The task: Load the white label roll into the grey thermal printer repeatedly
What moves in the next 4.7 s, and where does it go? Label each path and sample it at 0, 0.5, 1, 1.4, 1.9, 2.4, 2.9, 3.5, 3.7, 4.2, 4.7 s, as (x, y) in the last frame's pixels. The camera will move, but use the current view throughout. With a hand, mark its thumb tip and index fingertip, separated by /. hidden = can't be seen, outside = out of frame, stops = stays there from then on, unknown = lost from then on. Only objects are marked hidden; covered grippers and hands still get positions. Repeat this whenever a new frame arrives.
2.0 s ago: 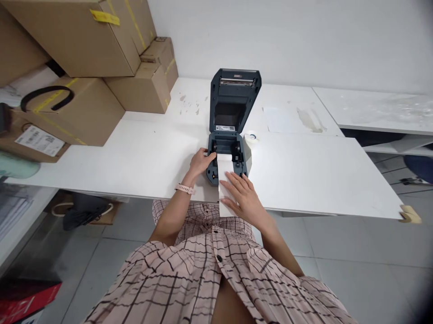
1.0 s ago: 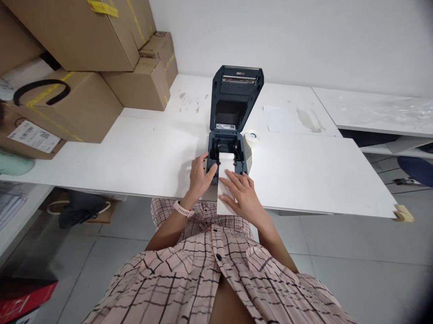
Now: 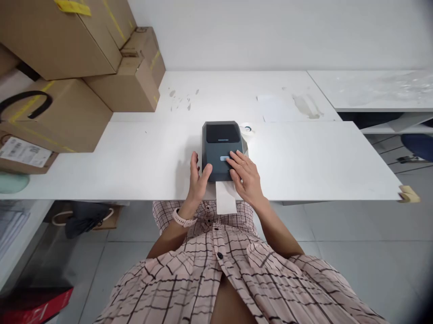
grey thermal printer with hinged lid: (223, 151) (223, 151) (223, 152) (223, 150) (223, 150) (225, 142) (221, 130) stops
small narrow white paper roll: (221, 154) (221, 154) (221, 154) (221, 154) (221, 154) (221, 154) (221, 154) (221, 154) (220, 155) (220, 155) (267, 156)
right hand: (232, 170)/(224, 160) (231, 171)/(224, 158) (227, 171)/(222, 160) (224, 170)/(218, 158) (233, 174)/(234, 159) (272, 111)/(255, 89) (265, 29)/(247, 28) (240, 90)/(230, 83) (220, 150)/(215, 152) (218, 151)/(213, 151) (271, 159)/(267, 141)

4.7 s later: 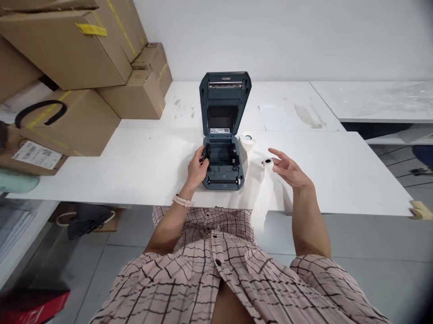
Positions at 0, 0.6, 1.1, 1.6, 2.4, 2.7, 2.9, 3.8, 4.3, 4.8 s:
grey thermal printer with hinged lid: (221, 135) (221, 135) (221, 134) (222, 135) (221, 134) (221, 135) (222, 135) (221, 138) (222, 157) (223, 159)
small narrow white paper roll: (268, 165) (264, 157) stops
large wide white label roll: (247, 142) (247, 142) (247, 142) (265, 127) (222, 156) stops
left hand: (208, 158)/(204, 146) (207, 159)/(204, 147) (206, 158)/(205, 147) (207, 159)/(206, 148) (207, 159)/(201, 141) (207, 158)/(202, 142) (207, 158)/(205, 144) (215, 174)/(206, 157) (195, 175)/(190, 162) (214, 170)/(202, 154)
right hand: (271, 168)/(268, 150) (260, 162)/(261, 142) (250, 150)/(249, 122) (262, 131)/(265, 99) (218, 164)/(201, 142) (217, 169)/(209, 154) (217, 186)/(213, 174) (257, 77)/(257, 56) (245, 163)/(231, 155) (235, 172)/(249, 152)

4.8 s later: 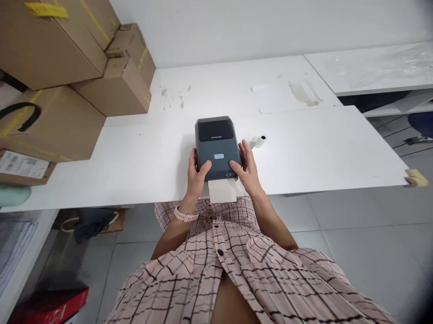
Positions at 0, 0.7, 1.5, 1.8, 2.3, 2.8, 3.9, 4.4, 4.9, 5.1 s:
grey thermal printer with hinged lid: (217, 148) (217, 148) (216, 149) (216, 148) (217, 150) (215, 128) (213, 125) stops
small narrow white paper roll: (261, 140) (261, 140) (261, 140) (261, 140) (261, 140) (261, 140) hidden hidden (259, 142) (269, 133)
large wide white label roll: (214, 145) (214, 145) (214, 145) (214, 145) (214, 145) (214, 145) (251, 123) (242, 125) stops
left hand: (209, 161)/(195, 146) (215, 188)/(213, 190) (202, 184)/(199, 178) (211, 178)/(196, 163) (199, 174)/(195, 160) (202, 142)/(194, 129) (200, 151)/(201, 150) stops
right hand: (230, 161)/(244, 139) (231, 161)/(243, 137) (217, 168)/(213, 158) (218, 168)/(215, 157) (234, 170)/(243, 149) (231, 104)/(250, 70) (248, 134)/(243, 87) (238, 130)/(241, 105) (257, 146)/(255, 138) (258, 143)/(247, 130)

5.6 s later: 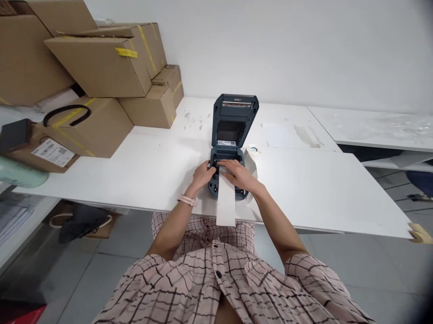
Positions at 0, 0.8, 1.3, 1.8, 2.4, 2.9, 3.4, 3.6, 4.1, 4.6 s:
grey thermal printer with hinged lid: (229, 147) (229, 147) (229, 147) (229, 155) (229, 168) (229, 169) (231, 169) (231, 169) (231, 170) (231, 154)
right hand: (224, 174)/(216, 165) (231, 210)/(221, 191) (233, 205)/(220, 192) (260, 141)/(259, 119) (245, 169)/(234, 163) (239, 178)/(231, 168) (240, 179)/(240, 168) (238, 180)/(241, 166) (237, 186)/(239, 171) (265, 116)/(269, 93)

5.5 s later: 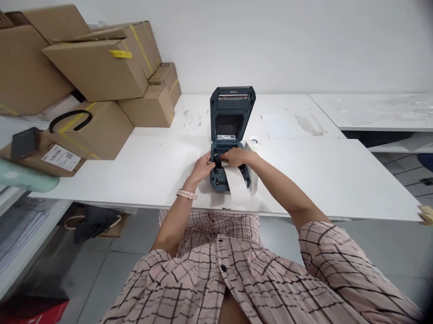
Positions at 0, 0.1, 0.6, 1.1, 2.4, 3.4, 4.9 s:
small narrow white paper roll: (229, 164) (228, 165) (291, 165) (267, 159) stops
large wide white label roll: (254, 144) (254, 144) (254, 144) (254, 144) (228, 159) stops
right hand: (226, 162)/(220, 164) (225, 164)/(217, 165) (290, 171)/(287, 158) (271, 158)/(272, 143) (225, 169)/(222, 156) (217, 204)/(215, 181) (255, 99)/(254, 86)

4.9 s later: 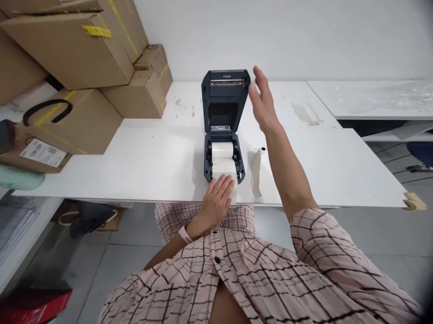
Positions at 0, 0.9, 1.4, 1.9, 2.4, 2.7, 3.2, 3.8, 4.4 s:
grey thermal printer with hinged lid: (223, 133) (224, 154) (223, 154) (224, 154) (223, 152) (225, 154) (226, 149) (223, 132) (224, 132)
left hand: (231, 199)/(236, 180) (213, 163)/(197, 156) (218, 190)/(213, 195) unknown
right hand: (250, 85)/(249, 70) (234, 167)/(246, 151) (235, 167)/(244, 153) (235, 168)/(245, 152) (222, 164)/(219, 159) (232, 174)/(239, 158) (260, 158)/(252, 142) (236, 98)/(248, 74) (217, 160)/(207, 137)

